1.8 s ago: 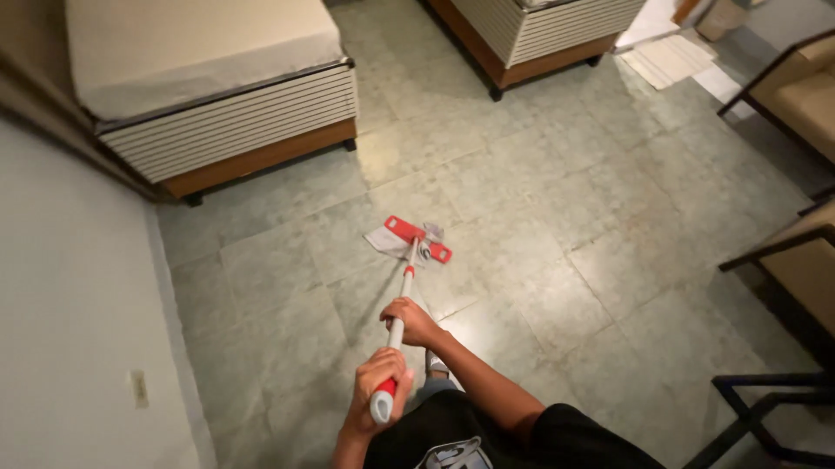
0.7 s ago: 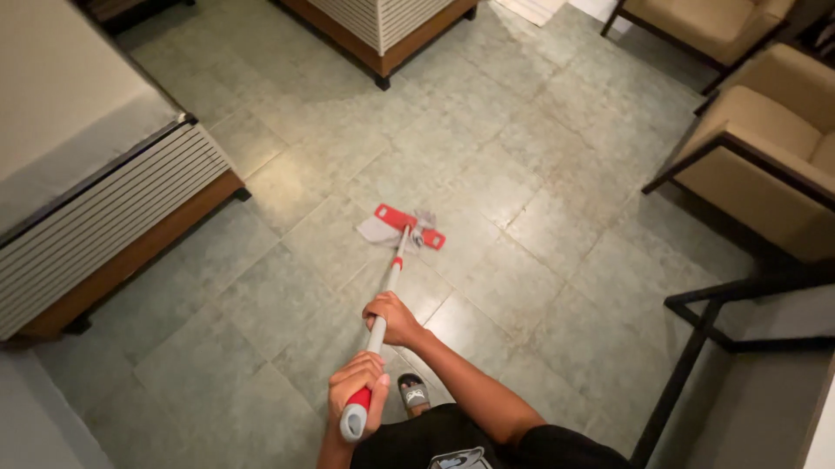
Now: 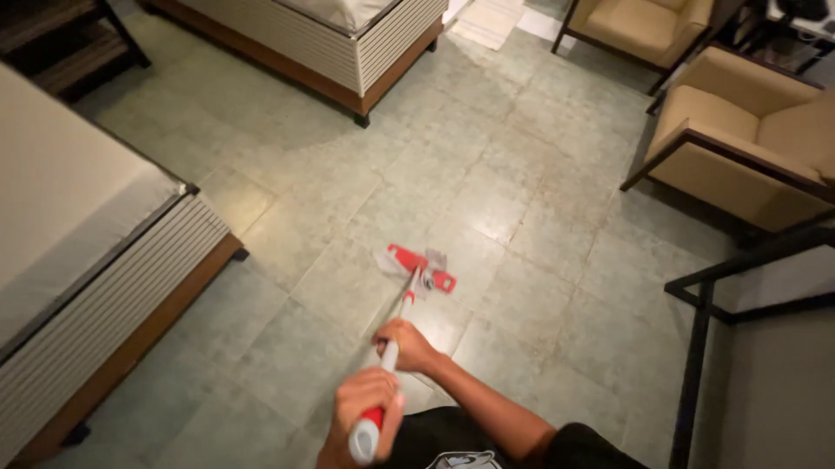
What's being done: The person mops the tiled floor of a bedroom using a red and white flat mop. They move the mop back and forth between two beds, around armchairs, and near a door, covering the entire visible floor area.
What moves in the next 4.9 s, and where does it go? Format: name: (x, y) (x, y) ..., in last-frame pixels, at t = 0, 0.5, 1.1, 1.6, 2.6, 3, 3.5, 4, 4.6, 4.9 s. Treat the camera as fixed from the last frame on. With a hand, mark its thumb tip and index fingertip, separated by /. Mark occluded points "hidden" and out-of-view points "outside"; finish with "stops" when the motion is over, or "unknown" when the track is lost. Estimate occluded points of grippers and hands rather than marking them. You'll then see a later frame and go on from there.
red and white flat mop: (408, 301) (390, 265) (438, 183) (429, 134) (391, 69) (385, 40) (434, 20) outside outside outside
left hand: (403, 394)/(392, 417) (373, 335)/(359, 355) (427, 244)/(417, 252) (425, 131)/(410, 157) (373, 81)/(356, 90) (367, 26)/(351, 40) (414, 31)/(399, 31) outside outside outside
right hand: (378, 347)/(375, 349) (373, 308)/(366, 307) (412, 239)/(407, 235) (396, 193)/(389, 191) (370, 117)/(379, 127) (369, 88)/(380, 102) (409, 63)/(416, 76) (421, 40)/(424, 51) outside/(430, 7) outside/(430, 8)

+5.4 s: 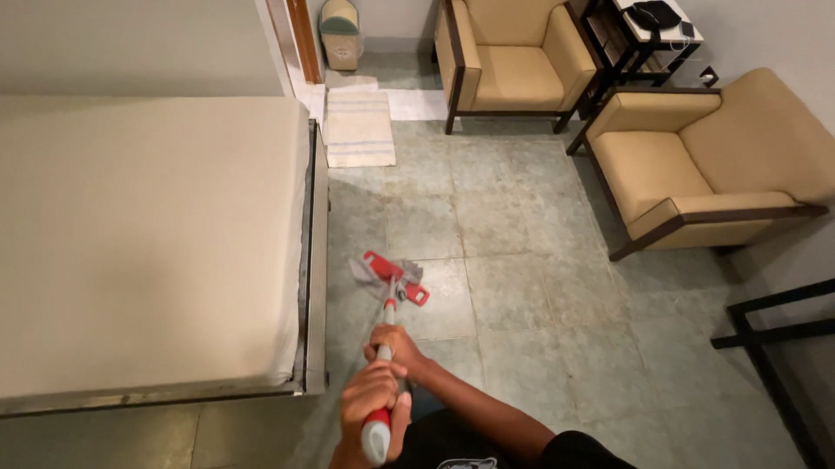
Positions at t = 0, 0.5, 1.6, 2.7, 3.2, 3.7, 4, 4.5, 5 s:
red and white flat mop: (390, 309) (387, 227) (448, 140) (431, 74) (488, 69) (492, 30) (500, 2) (504, 20) (494, 5)
left hand: (407, 389)/(387, 418) (391, 283)/(375, 304) (438, 154)/(420, 166) (402, 61)/(385, 64) (449, 74)/(438, 75) outside outside (462, 4)/(452, 9) outside
right hand: (363, 343)/(380, 355) (360, 274)/(375, 285) (410, 186)/(419, 197) (402, 113)/(409, 126) (452, 107)/(454, 116) (446, 73)/(449, 84) (463, 41)/(465, 54) (467, 53)/(467, 62) (460, 42)/(459, 47)

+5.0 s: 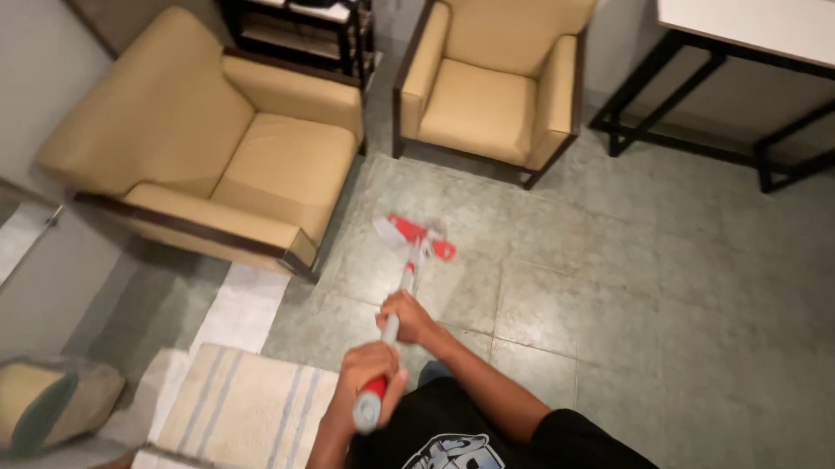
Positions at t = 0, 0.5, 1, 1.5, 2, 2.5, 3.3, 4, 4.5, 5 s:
red and white flat mop: (408, 272) (471, 256) (544, 230) (648, 238) (622, 201) (617, 168) (689, 164) (771, 118) (773, 101) (775, 103)
left hand: (406, 367)/(390, 389) (452, 331)/(439, 347) (535, 312)/(511, 314) (671, 293)/(644, 292) (601, 236)/(585, 239) (621, 167)/(592, 163) (665, 166)/(643, 166) (805, 86)/(765, 98) (765, 75)/(742, 80) (740, 92)/(725, 87)
right hand: (376, 317)/(391, 327) (427, 292)/(435, 304) (495, 268)/(503, 275) (572, 264)/(580, 280) (556, 232)/(559, 240) (551, 200)/(556, 218) (619, 189)/(617, 200) (682, 144)/(682, 163) (699, 121)/(693, 136) (699, 128)/(697, 136)

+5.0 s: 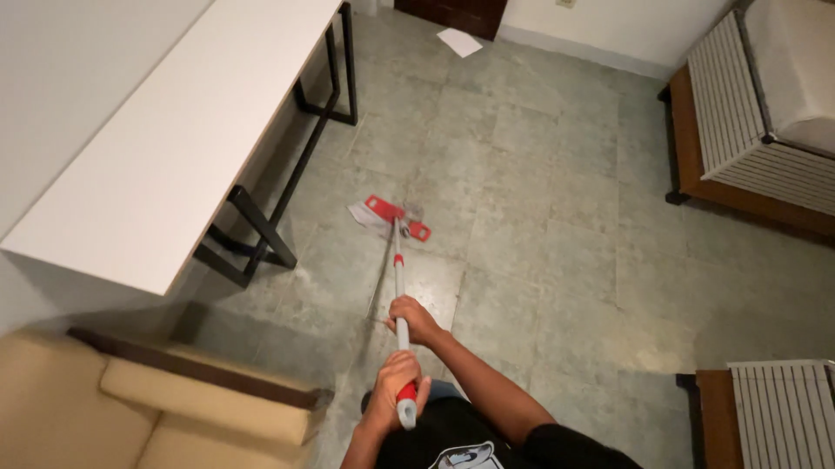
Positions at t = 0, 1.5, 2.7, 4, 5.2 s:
red and white flat mop: (398, 264) (431, 112) (393, 44) outside outside
left hand: (428, 372)/(415, 388) (425, 118)/(413, 137) (371, 57)/(355, 63) outside outside
right hand: (382, 319)/(394, 324) (394, 168)/(399, 178) (369, 95)/(375, 104) (429, 9)/(434, 20) outside

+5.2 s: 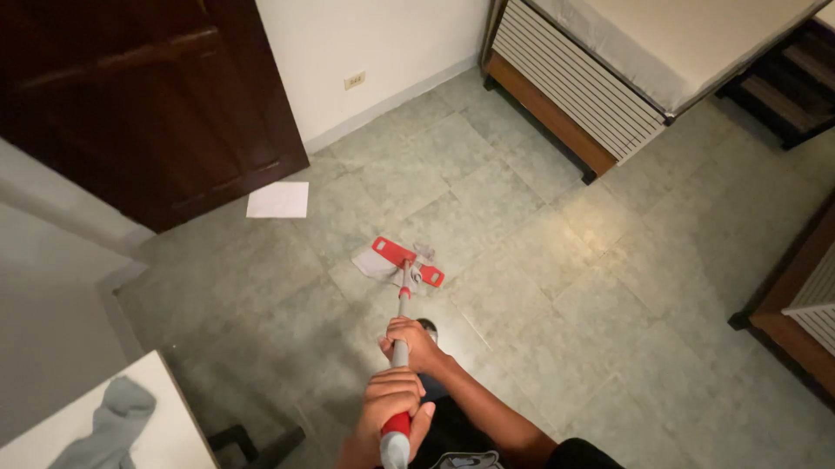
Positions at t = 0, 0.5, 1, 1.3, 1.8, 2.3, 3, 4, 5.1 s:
red and white flat mop: (404, 297) (445, 190) (486, 145) (487, 116) (483, 49) (485, 11) outside outside outside
left hand: (436, 399)/(407, 419) (473, 256)/(455, 272) (529, 185)/(510, 201) (524, 155)/(507, 170) (506, 76)/(494, 79) (507, 9)/(494, 21) outside outside outside
right hand: (379, 336)/(400, 349) (416, 237)/(427, 247) (448, 198)/(461, 208) (455, 166)/(467, 177) (459, 96)/(471, 101) (459, 62)/(469, 71) (466, 42)/(468, 42) (535, 63)/(541, 60) (542, 6)/outside

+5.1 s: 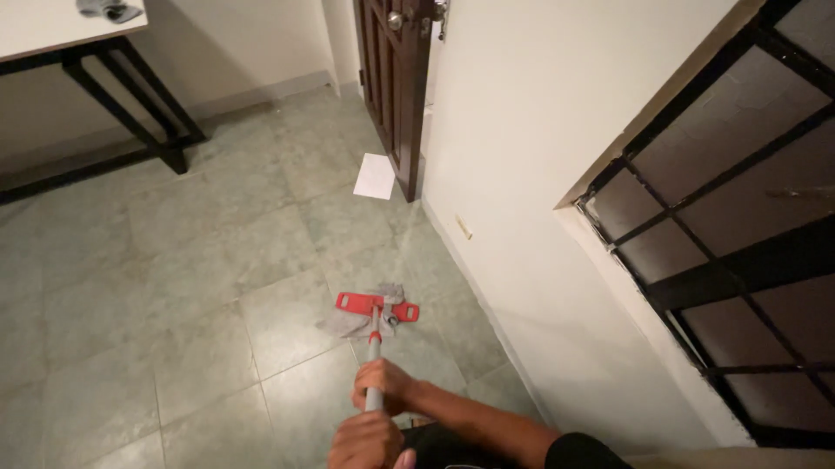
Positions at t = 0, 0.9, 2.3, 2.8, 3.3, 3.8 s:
red and white flat mop: (374, 340) (420, 273) (401, 319) (343, 315) (289, 374) (233, 316)
left hand: (415, 450)/(398, 460) (511, 344)/(503, 366) (492, 392)/(481, 421) (404, 408)/(392, 431) outside (236, 401)/(228, 431)
right hand: (348, 394)/(369, 401) (422, 328)/(432, 325) (391, 366)/(411, 368) (345, 357)/(360, 363) (296, 404)/(314, 411) (246, 355)/(264, 360)

